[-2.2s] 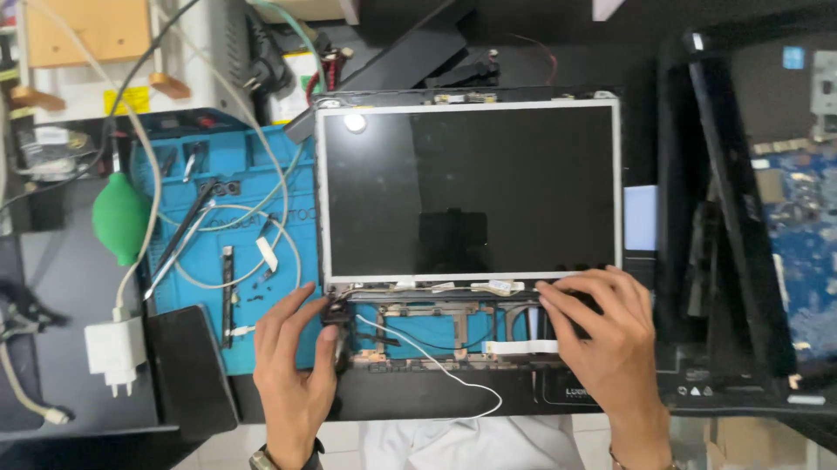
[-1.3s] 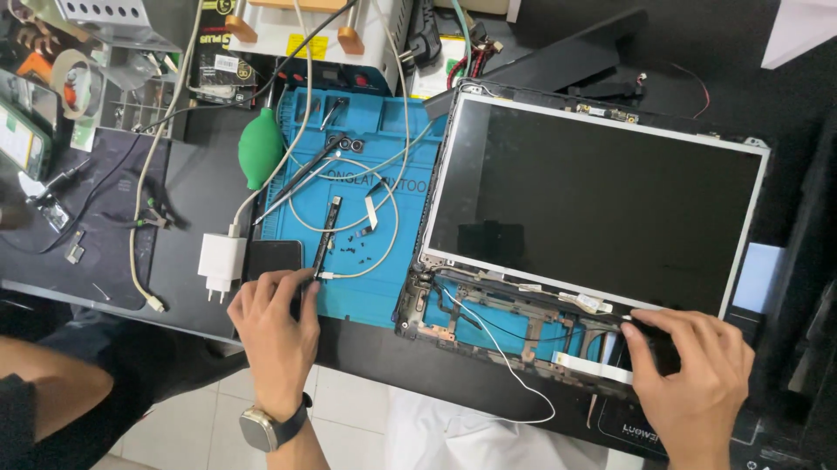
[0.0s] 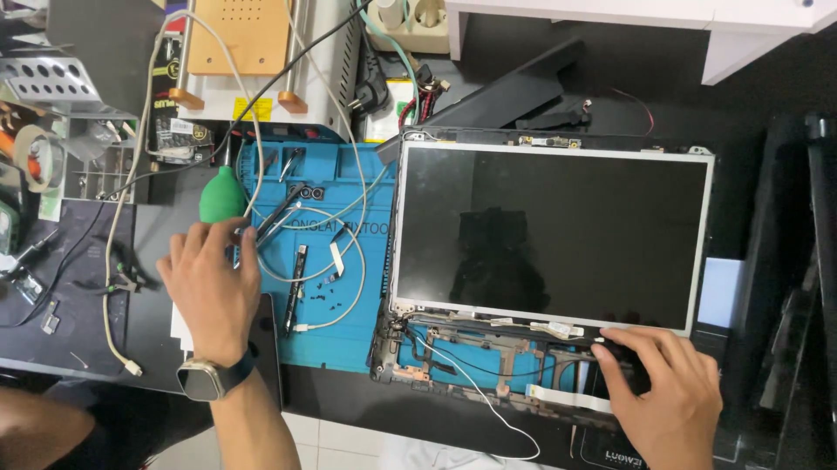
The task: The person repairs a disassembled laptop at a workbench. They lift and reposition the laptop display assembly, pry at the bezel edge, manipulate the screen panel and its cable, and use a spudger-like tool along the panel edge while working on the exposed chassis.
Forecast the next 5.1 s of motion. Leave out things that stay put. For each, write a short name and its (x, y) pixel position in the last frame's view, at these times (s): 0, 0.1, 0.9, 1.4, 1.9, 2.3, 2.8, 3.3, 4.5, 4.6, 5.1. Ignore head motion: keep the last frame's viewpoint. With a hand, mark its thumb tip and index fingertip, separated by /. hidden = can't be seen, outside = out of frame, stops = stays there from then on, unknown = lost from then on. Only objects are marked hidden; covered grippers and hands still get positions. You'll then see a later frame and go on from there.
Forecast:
left hand: (251, 231)/(243, 222) (255, 235)/(245, 227) (350, 300)/(346, 281) (525, 379)/(535, 357) (547, 415)/(540, 405) (486, 415)/(478, 407) (427, 408)/(404, 425) (400, 399)/(378, 407) (253, 256)/(246, 239) (267, 248)/(258, 239) (266, 244)/(258, 234)
right hand: (600, 353)/(613, 337) (600, 356)/(613, 339) (628, 361)/(635, 351) (654, 412)/(662, 399) (631, 435)/(640, 418) (649, 444)/(664, 429) (690, 383)/(718, 364) (684, 388)/(716, 373) (698, 394)/(715, 383) (696, 391)/(713, 381) (679, 391)/(699, 372)

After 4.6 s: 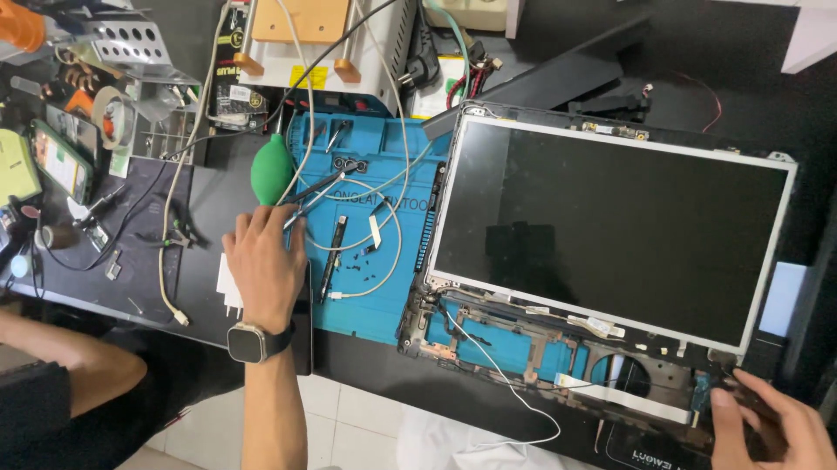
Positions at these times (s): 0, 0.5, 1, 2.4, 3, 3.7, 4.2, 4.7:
laptop display assembly: (611, 232) (611, 232) (611, 232) (640, 260) (614, 229) stops
black tweezers: (310, 191) (313, 199) (333, 195) (323, 211) stops
left hand: (300, 221)/(292, 212) (300, 217)/(293, 206) (332, 230)/(329, 224) unknown
right hand: (726, 396)/(746, 388) (708, 394)/(731, 377) (714, 392)/(734, 372) (647, 433)/(666, 422) (741, 396)/(757, 393) (728, 380)/(736, 366) (719, 380)/(737, 362) (713, 381)/(738, 363)

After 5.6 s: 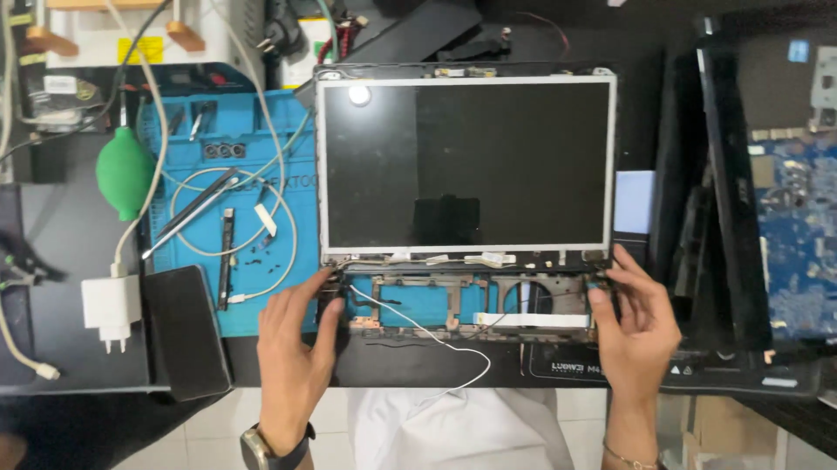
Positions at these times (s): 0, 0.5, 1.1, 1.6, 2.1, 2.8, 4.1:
laptop display assembly: (467, 166) (479, 168) (483, 174) (481, 172) (475, 174) (471, 186) (485, 178)
left hand: (338, 304)/(326, 273) (332, 285)/(331, 269) (329, 286)/(331, 272) (329, 282)/(329, 267) (315, 286)/(314, 273) (310, 300)/(308, 285) (226, 291)/(229, 274)
right hand: (595, 291)/(613, 272) (613, 286)/(632, 274) (617, 286)/(635, 280) (610, 291)/(630, 286) (608, 295)/(626, 292) (618, 293)/(637, 300) (708, 266)/(722, 264)

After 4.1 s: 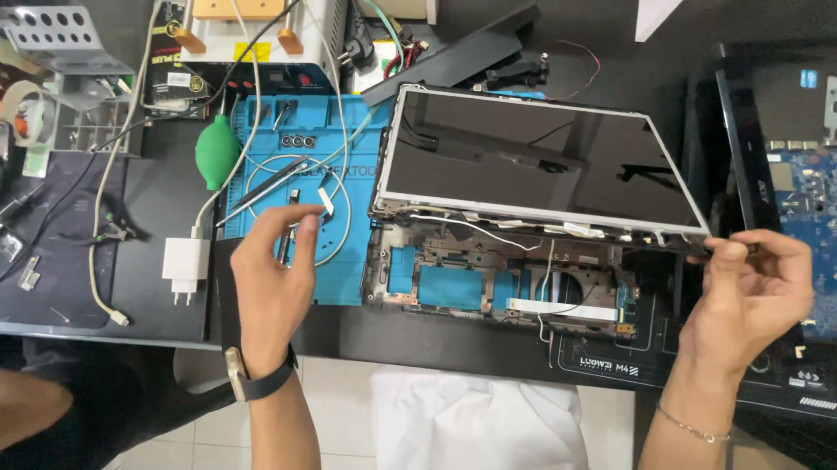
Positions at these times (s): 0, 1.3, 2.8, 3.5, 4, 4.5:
laptop display assembly: (530, 163) (549, 168) (501, 181) (542, 158) (541, 166) (550, 166)
black-handled screwdriver: hidden (344, 224) (323, 230) (550, 264) (580, 272) (633, 279)
left hand: (320, 219)/(322, 209) (348, 242)/(338, 242) (344, 256)/(336, 250) (527, 286)/(535, 264) (539, 299)/(564, 272) (603, 299)/(594, 288)
right hand: (723, 237)/(737, 240) (640, 312)/(664, 300) (605, 284)/(637, 242) (599, 317)/(617, 287) stops

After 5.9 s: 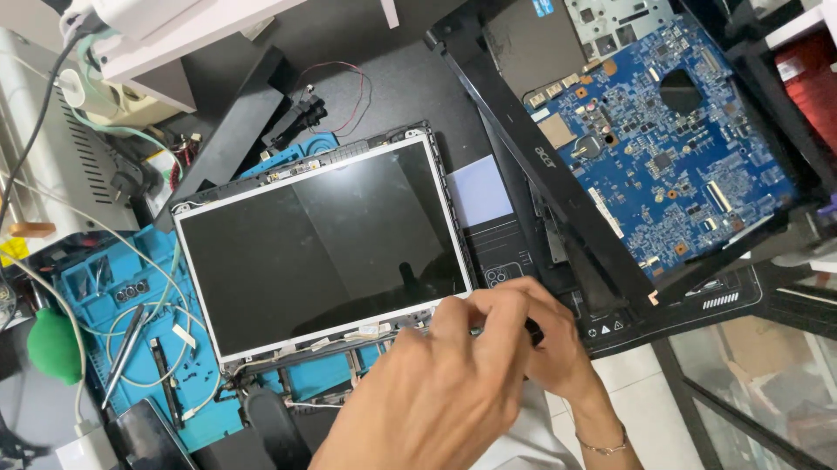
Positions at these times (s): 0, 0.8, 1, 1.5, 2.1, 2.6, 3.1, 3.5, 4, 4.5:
black-handled screwdriver: hidden hidden hidden (416, 318) (388, 333) (359, 330) (368, 299) (323, 302) (309, 320) (340, 346)
left hand: (477, 364)/(450, 328) (458, 364)/(435, 332) (441, 365)/(428, 338) (378, 370)/(379, 339) (350, 370)/(350, 336) (337, 348)/(324, 330) (330, 331)/(310, 330) (291, 343)/(282, 336) (280, 357)/(273, 351) (327, 369)/(319, 347)
right hand: (492, 331)/(485, 307) (497, 322)/(483, 300) (494, 318)/(485, 300) (484, 311)/(472, 296) (481, 299)/(476, 287) (529, 312)/(533, 289) (502, 271)/(500, 250) (474, 199)/(473, 186) (450, 149)/(455, 126) (476, 307)/(469, 280)

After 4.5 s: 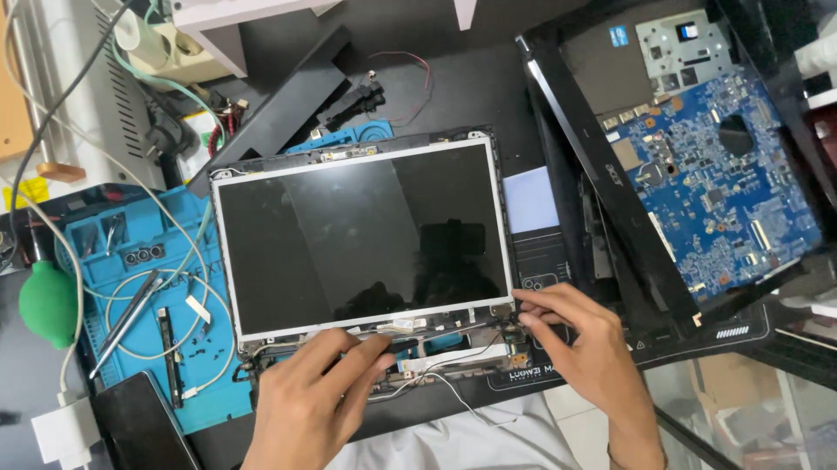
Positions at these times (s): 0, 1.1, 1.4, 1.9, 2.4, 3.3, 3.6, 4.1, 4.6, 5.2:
black-handled screwdriver: (403, 339) hidden hidden hidden hidden hidden hidden (482, 292) (459, 238) (381, 258)
left hand: (387, 362)/(382, 339) (463, 380)/(472, 349) (492, 388)/(492, 360) (529, 361)/(518, 351) (545, 373)/(535, 349) (531, 365)/(521, 340) (508, 360)/(506, 330) (436, 323)/(444, 292) (424, 253)/(414, 237) (338, 274)/(334, 262)
right hand: (526, 315)/(521, 288) (522, 322)/(519, 297) (523, 322)/(520, 295) (526, 328)/(529, 298) (529, 332)/(536, 303) (534, 326)/(528, 305) (526, 323)/(524, 304) (522, 299)/(525, 286) (517, 244)/(521, 236) (525, 165)/(525, 153)

